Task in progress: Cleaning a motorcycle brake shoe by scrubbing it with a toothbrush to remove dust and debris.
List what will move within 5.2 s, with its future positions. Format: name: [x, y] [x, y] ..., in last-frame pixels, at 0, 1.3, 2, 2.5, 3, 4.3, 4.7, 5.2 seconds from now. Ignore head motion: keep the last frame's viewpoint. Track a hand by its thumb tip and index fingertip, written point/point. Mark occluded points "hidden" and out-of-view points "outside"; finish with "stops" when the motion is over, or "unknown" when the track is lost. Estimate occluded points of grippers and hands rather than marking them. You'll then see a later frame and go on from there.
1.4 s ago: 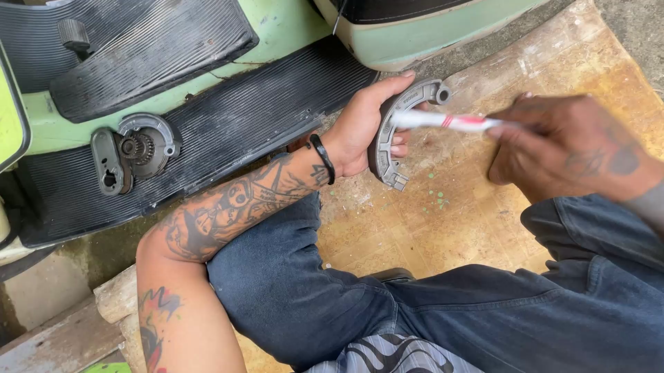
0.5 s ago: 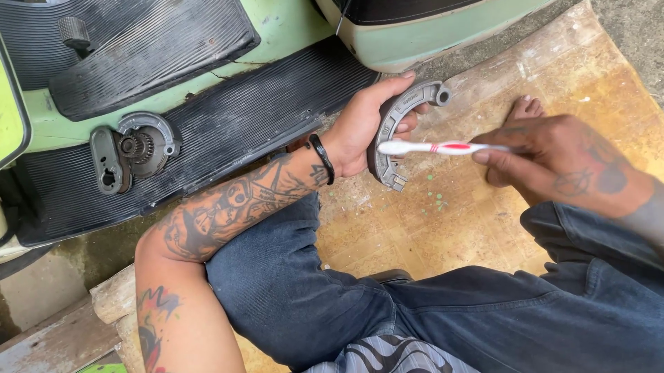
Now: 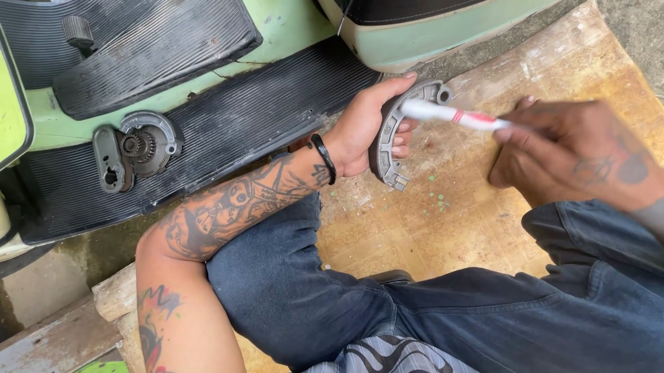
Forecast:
white and red toothbrush: [472, 120] [462, 133] [449, 147] [476, 112] [452, 154] [447, 150] [454, 143] [468, 128]
left hand: [406, 76]/[416, 113] [403, 80]/[423, 100] [400, 78]/[423, 110] [403, 78]/[418, 110] [406, 83]/[427, 114] [401, 80]/[422, 114] [404, 81]/[426, 111] [407, 83]/[419, 113]
right hand: [506, 141]/[502, 137] [497, 155]/[496, 161] [487, 161]/[479, 156] [512, 128]/[505, 122] [490, 171]/[482, 166] [485, 166]/[473, 162] [489, 163]/[483, 168] [500, 149]/[496, 143]

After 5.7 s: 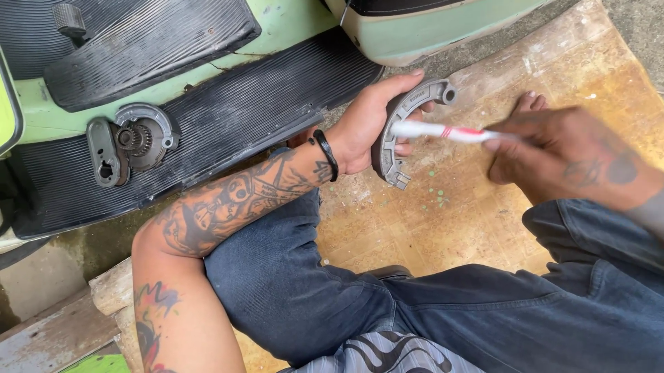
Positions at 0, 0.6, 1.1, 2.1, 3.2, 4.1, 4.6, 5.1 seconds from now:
white and red toothbrush: [463, 134] [454, 146] [476, 118] [463, 137] [454, 146] [451, 151] [475, 117] [449, 151]
left hand: [413, 74]/[433, 104] [411, 71]/[431, 107] [412, 71]/[417, 110] [410, 73]/[429, 103] [411, 75]/[433, 110] [411, 75]/[430, 110] [412, 75]/[424, 107] [410, 74]/[431, 110]
right hand: [496, 155]/[495, 166] [489, 166]/[479, 157] [508, 142]/[503, 136] [498, 161]/[492, 172] [492, 165]/[482, 161] [489, 169]/[475, 157] [509, 136]/[501, 131] [481, 168]/[474, 160]

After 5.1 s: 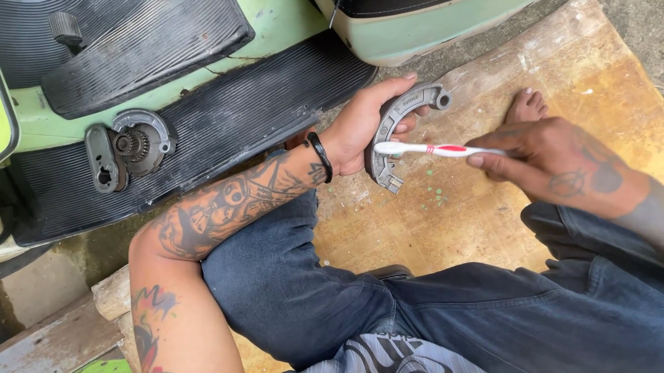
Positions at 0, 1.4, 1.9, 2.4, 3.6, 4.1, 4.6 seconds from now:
curved gray metal brake shoe: [385, 126] [386, 129] [383, 133] [391, 129] hidden hidden [288, 161]
white and red toothbrush: [446, 150] [468, 119] [458, 135] [479, 112] hidden hidden [356, 112]
right hand: [479, 166]/[471, 158] [499, 140]/[492, 136] [494, 154]/[484, 146] [509, 136]/[503, 133] unknown

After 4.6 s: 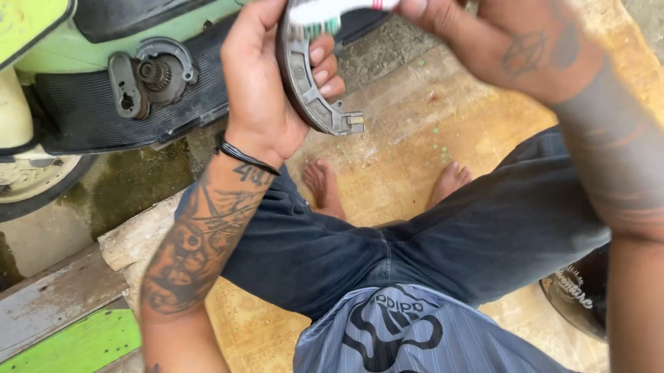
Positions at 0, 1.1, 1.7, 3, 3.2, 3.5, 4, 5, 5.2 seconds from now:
curved gray metal brake shoe: [295, 57] outside [356, 4] [352, 16] stops
white and red toothbrush: [376, 4] outside outside outside outside outside outside outside outside
left hand: [272, 2]/[324, 9] outside outside outside outside outside outside outside outside
right hand: [405, 8]/[406, 4] outside outside outside outside outside outside outside outside

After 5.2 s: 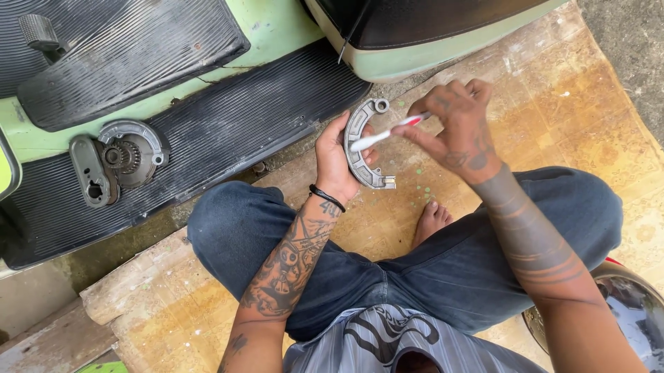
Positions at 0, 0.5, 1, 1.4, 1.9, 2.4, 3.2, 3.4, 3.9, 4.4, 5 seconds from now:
white and red toothbrush: [398, 128] [408, 116] [404, 121] [417, 105] [396, 133] [416, 108] [400, 126] [412, 111] [397, 136] [418, 109] [401, 132]
right hand: [392, 131]/[413, 116] [395, 124]/[422, 110] [393, 124]/[418, 108] [404, 111]/[430, 99] [391, 127]/[414, 115] [404, 113]/[428, 101] [394, 129]/[413, 114] [403, 116]/[424, 103] [392, 134]/[412, 119] [408, 118]/[430, 107] [396, 134]/[414, 119]

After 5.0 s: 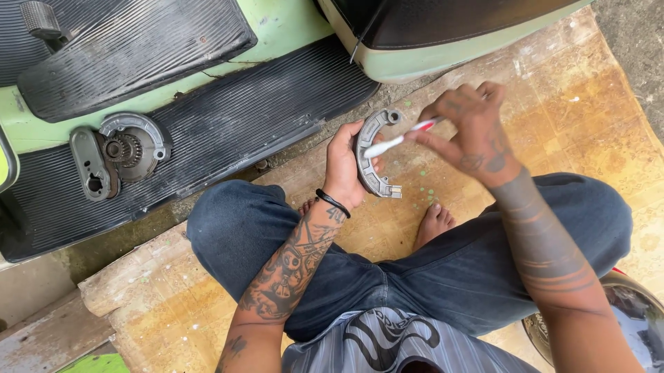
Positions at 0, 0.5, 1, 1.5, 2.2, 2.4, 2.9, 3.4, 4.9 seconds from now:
white and red toothbrush: [410, 135] [425, 111] [412, 130] [440, 102] [439, 100] [432, 100] [424, 114] [437, 96] [413, 128]
right hand: [404, 137]/[424, 121] [415, 116]/[437, 103] [406, 132]/[426, 116] [423, 107]/[452, 96] [424, 105]/[453, 96] [421, 103]/[448, 97] [418, 113]/[443, 104] [426, 100]/[452, 94] [408, 128]/[436, 112]

